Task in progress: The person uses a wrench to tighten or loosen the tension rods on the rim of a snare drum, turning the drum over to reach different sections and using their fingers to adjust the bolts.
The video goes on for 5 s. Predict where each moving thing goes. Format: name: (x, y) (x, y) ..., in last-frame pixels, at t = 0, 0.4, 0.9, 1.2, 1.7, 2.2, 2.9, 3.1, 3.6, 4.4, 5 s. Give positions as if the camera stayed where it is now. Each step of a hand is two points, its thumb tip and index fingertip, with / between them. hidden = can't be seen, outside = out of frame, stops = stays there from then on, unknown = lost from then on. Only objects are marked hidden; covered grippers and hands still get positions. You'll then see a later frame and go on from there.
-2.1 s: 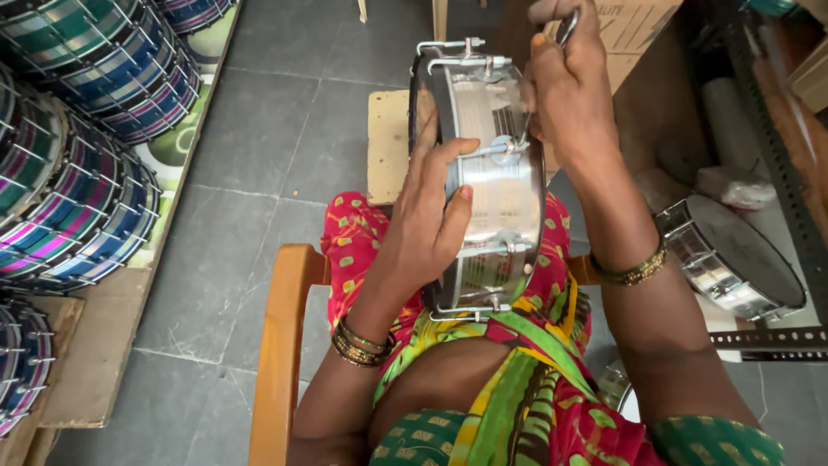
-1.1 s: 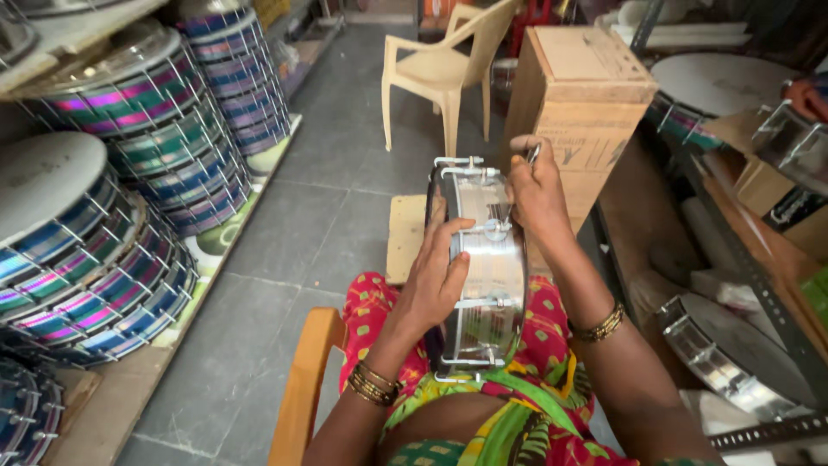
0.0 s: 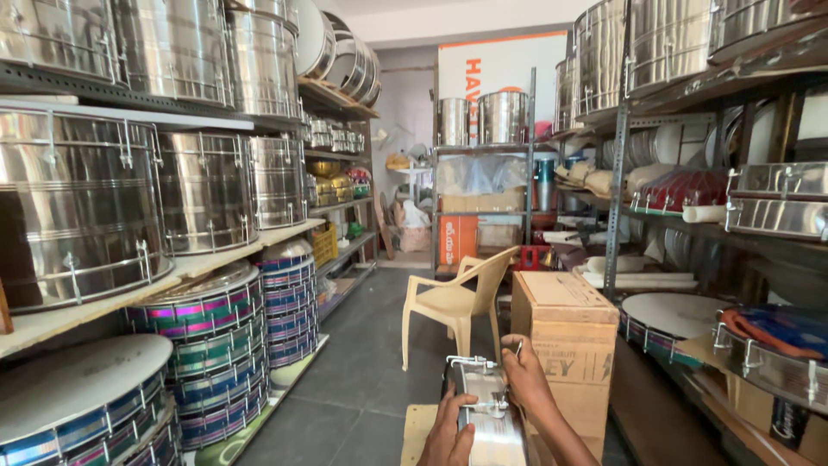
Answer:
chrome snare drum with printed head: (484, 425) (481, 418) (491, 465) (496, 412) (490, 406) (506, 464) (503, 418) (495, 409) (502, 417) (497, 416) (493, 421)
steel open-ended wrench: (516, 355) (510, 352) (520, 361) (535, 348) (577, 371) (567, 386) (556, 401) (555, 398) (550, 388) (555, 457) outside
left hand: (468, 424)/(471, 397) (468, 416)/(469, 391) (475, 428)/(476, 397) (479, 420)/(481, 389) (475, 427)/(471, 398) (456, 433)/(459, 424) (468, 408)/(457, 379) (470, 398)/(453, 373) (495, 374)/(482, 354) (492, 400)/(486, 384) (487, 401)/(484, 388)
right hand: (504, 350)/(502, 341) (501, 348)/(498, 340) (510, 350)/(510, 348) (525, 342)/(523, 339) (570, 343)/(570, 339) (546, 450)/(539, 444) (553, 402)/(547, 388) (543, 390)/(536, 384) (542, 385)/(535, 392) (546, 439)/(541, 422) outside

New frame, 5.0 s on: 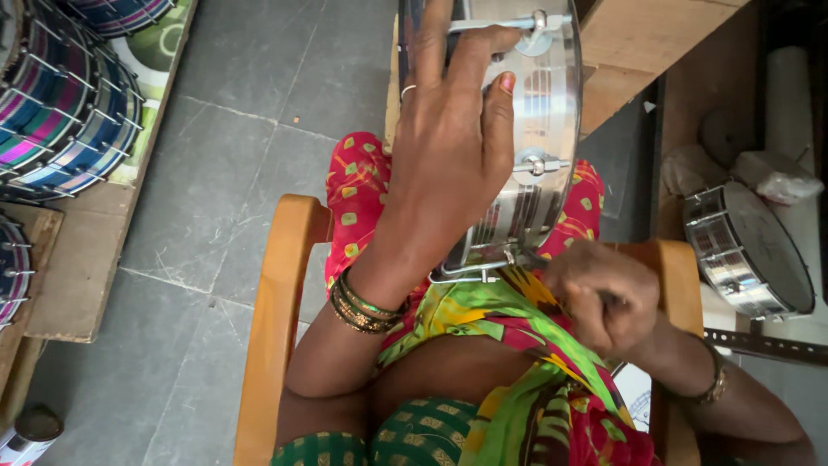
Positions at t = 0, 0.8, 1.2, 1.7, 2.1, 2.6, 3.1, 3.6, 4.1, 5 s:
chrome snare drum with printed head: (502, 129) (492, 129) (503, 100) (465, 97) (481, 113) (490, 111) (492, 104) (498, 112) (498, 95) (499, 61)
steel open-ended wrench: (569, 280) (573, 250) (523, 275) (434, 444) (429, 460) (504, 333) (579, 204) (572, 196) (592, 142) (594, 187)
left hand: (499, 83)/(501, 50) (490, 71)/(496, 37) (483, 34)/outside (432, 21)/outside (465, 42)/outside (479, 40)/outside (474, 21)/outside (484, 36)/outside unknown
right hand: (571, 275)/(571, 270) (572, 250)/(591, 231) (505, 327)/(499, 322) (553, 448)/(549, 428) (558, 459)/(555, 441) (623, 360)/(631, 338) (599, 174)/(602, 156) (572, 169)/(576, 150) (596, 102)/(611, 90) (607, 195)/(596, 173)

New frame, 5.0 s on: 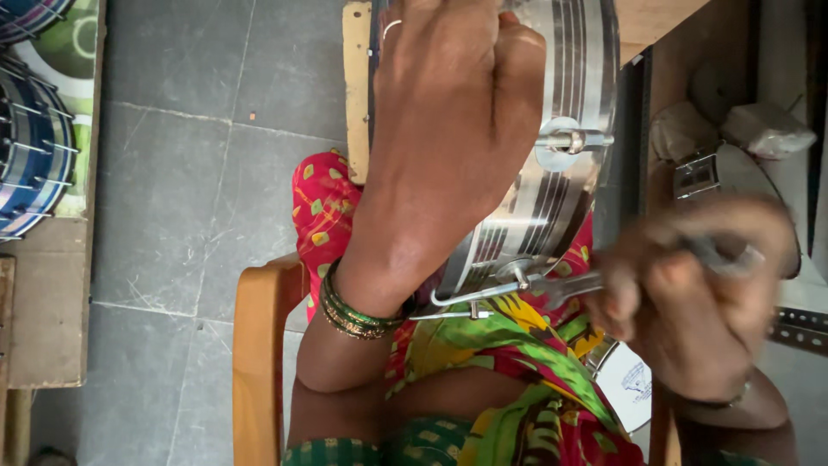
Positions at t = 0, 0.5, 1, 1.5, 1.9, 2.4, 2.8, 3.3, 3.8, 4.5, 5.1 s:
chrome snare drum with printed head: (517, 129) (519, 132) (514, 128) (508, 138) (503, 134) (507, 137) (495, 139) (513, 140) (500, 135) (503, 138) (520, 137)
steel open-ended wrench: (634, 274) (644, 267) (616, 237) (578, 312) (647, 323) (565, 327) (633, 322) (539, 320) (563, 341) (630, 225) (625, 255)
left hand: (513, 33)/(507, 36) (503, 24)/(494, 33) (506, 20)/(491, 27) (492, 20)/(473, 30) (473, 19)/(462, 23) (478, 23)/(464, 34) (464, 21)/(449, 32) (479, 19)/(461, 47) (460, 18)/(450, 31) (475, 26)/(465, 24) (488, 33)/(478, 45)
right hand: (653, 292)/(636, 254) (689, 250)/(695, 217) (625, 213)/(644, 176) (613, 298)/(631, 262) (605, 341)/(615, 304) (547, 362)/(547, 341) (684, 354)/(621, 313) (521, 377)/(520, 374) (549, 404)/(561, 394) (643, 223)/(648, 171) (634, 248)/(632, 210)

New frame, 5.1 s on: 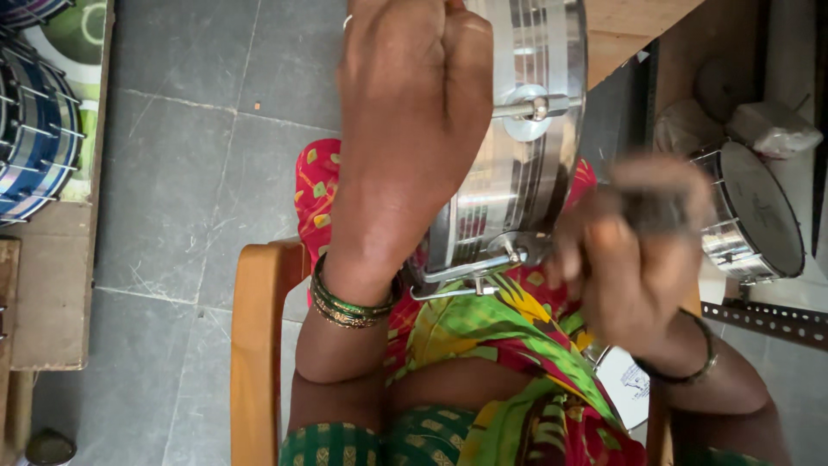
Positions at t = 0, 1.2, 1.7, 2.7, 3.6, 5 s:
chrome snare drum with printed head: (494, 119) (485, 125) (491, 124) (488, 127) (490, 134) (466, 124)
steel open-ended wrench: (598, 230) (647, 296) (592, 243) (599, 222) (602, 278) (694, 255)
left hand: (461, 23)/(452, 35) (451, 32)/(441, 30) (460, 30)/(447, 35) (461, 35)/(453, 20) (471, 46)/(462, 10) (455, 127)/(481, 63)
right hand: (606, 223)/(604, 189) (660, 294)/(631, 275) (582, 232)/(586, 192) (576, 213)/(591, 187) (586, 259)/(583, 252) (728, 288)/(703, 285)

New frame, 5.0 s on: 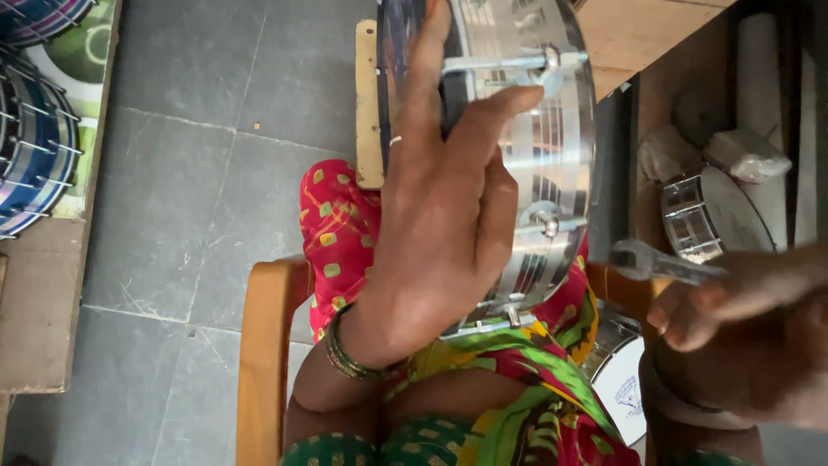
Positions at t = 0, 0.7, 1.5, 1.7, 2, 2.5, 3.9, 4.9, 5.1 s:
chrome snare drum with printed head: (498, 155) (479, 116) (486, 135) (491, 130) (497, 132) (495, 135) (490, 133) (483, 133) (479, 135)
steel open-ended wrench: (699, 274) (616, 266) (679, 172) (664, 229) (578, 260) (737, 191) (598, 282) (577, 274) (715, 234)
left hand: (486, 157)/(516, 99) (501, 152)/(532, 76) (498, 151)/(525, 92) (494, 144)/(531, 88) (480, 139)/(524, 74) (474, 137)/(515, 73) (476, 149)/(519, 81) (478, 144)/(518, 85) (474, 141)/(513, 66)
right hand: (733, 308)/(706, 303) (663, 324)/(609, 278) (685, 156)/(717, 131) (659, 263)/(666, 234) (553, 316)/(579, 311) (742, 229)/(745, 164) (599, 356)/(595, 340) (552, 343)/(557, 336) (769, 249)/(732, 248)

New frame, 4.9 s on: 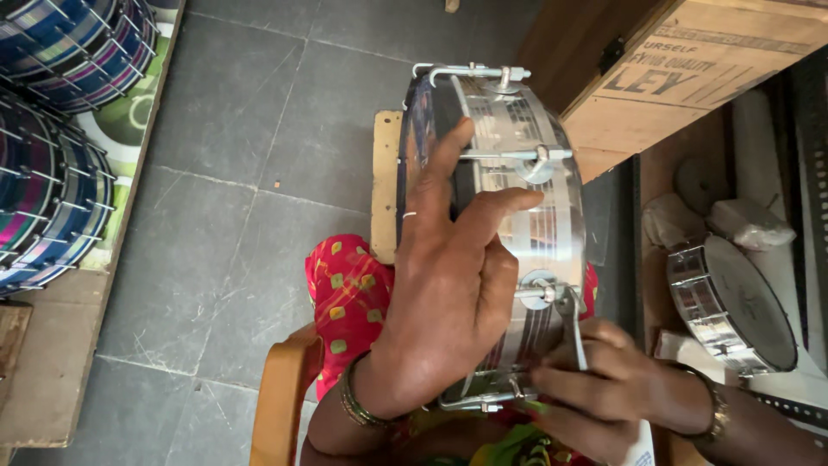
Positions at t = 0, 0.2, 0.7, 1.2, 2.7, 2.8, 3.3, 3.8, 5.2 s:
steel open-ended wrench: (578, 349) (695, 336) (609, 216) (641, 333) (669, 280) (674, 225) (623, 215) (606, 320) (631, 236)
left hand: (490, 244)/(523, 199) (486, 242)/(519, 188) (478, 242)/(515, 194) (481, 249)/(511, 204) (471, 241)/(508, 194) (470, 242)/(509, 193) (483, 240)/(516, 195) (487, 240)/(513, 200) (497, 261)/(530, 225)
right hand: (557, 416)/(561, 409) (738, 356)/(709, 348) (624, 156)/(590, 120) (628, 332)/(603, 327) (730, 286)/(703, 258) (709, 204)/(695, 149) (628, 169)/(627, 96) (595, 365)/(586, 355) (682, 213)/(656, 191)

